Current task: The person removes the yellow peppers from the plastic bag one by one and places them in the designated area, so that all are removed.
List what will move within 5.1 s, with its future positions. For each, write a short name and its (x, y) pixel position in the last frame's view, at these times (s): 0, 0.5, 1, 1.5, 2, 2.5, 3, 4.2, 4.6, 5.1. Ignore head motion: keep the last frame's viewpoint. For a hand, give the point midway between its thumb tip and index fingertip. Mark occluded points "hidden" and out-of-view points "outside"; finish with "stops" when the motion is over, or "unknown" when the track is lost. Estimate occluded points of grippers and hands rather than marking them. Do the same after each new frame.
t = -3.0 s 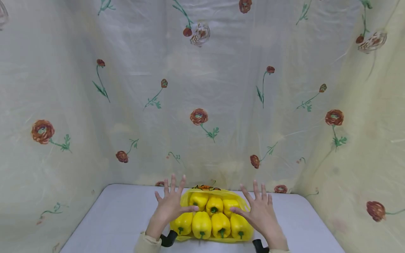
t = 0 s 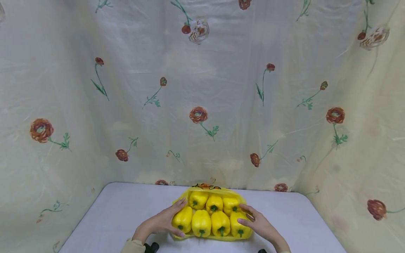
yellow bell pepper: (240, 225) (240, 225) (240, 224) (240, 226) (240, 224) (240, 224) (241, 221) (251, 211) (256, 209) (264, 208)
right hand: (240, 205) (239, 207) (239, 211) (240, 213) (240, 212) (240, 211) (241, 208) (250, 201) (256, 199) (263, 198)

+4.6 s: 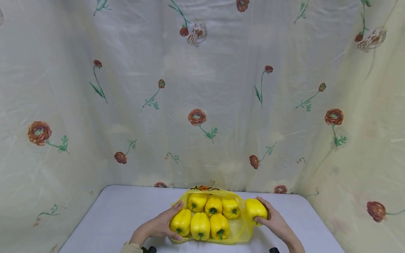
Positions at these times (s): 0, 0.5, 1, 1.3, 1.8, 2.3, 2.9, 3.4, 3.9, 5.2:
yellow bell pepper: (256, 211) (263, 210) (267, 210) (268, 212) (269, 216) (268, 221) (266, 222) stops
right hand: (255, 201) (263, 199) (268, 200) (268, 202) (268, 205) (267, 209) (266, 210) (265, 211) (264, 210) (267, 199)

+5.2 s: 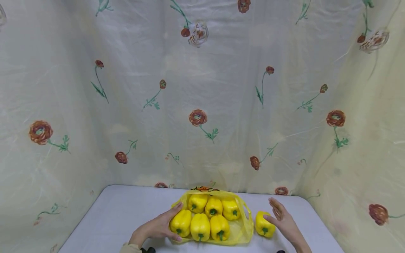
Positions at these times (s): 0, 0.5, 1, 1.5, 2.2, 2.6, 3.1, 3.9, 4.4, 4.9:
right hand: (267, 200) (261, 197) (248, 199) (238, 203) (229, 207) (226, 207) (224, 205) (222, 209) (222, 212) (220, 216)

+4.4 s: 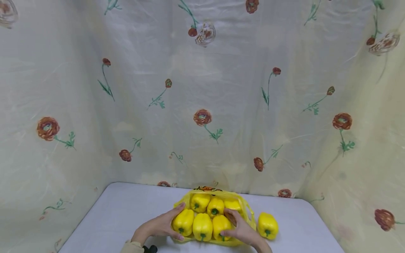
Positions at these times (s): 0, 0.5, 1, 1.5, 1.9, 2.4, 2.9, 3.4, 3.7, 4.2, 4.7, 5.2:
yellow bell pepper: (222, 228) (222, 227) (222, 228) (222, 228) (222, 229) (223, 228) (223, 227) (225, 223) (228, 220) (238, 213) (251, 210) (266, 208)
right hand: (225, 213) (223, 217) (223, 217) (223, 217) (223, 217) (224, 216) (225, 215) (227, 211) (229, 208) (239, 202) (251, 198) (266, 197)

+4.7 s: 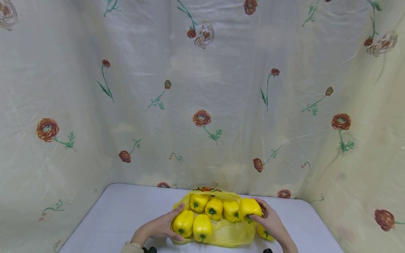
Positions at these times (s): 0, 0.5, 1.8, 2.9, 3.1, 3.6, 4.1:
yellow bell pepper: (251, 211) (265, 209) (282, 218) (290, 227) (290, 228) (288, 231) (287, 231)
right hand: (251, 199) (266, 198) (281, 206) (289, 214) (289, 216) (286, 218) (285, 218)

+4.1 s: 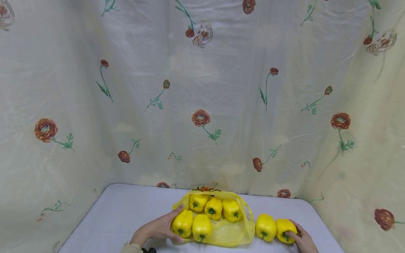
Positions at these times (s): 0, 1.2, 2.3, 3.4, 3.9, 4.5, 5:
right hand: (285, 218) (286, 216) (293, 206) (272, 197) (258, 197) (237, 202) (226, 207)

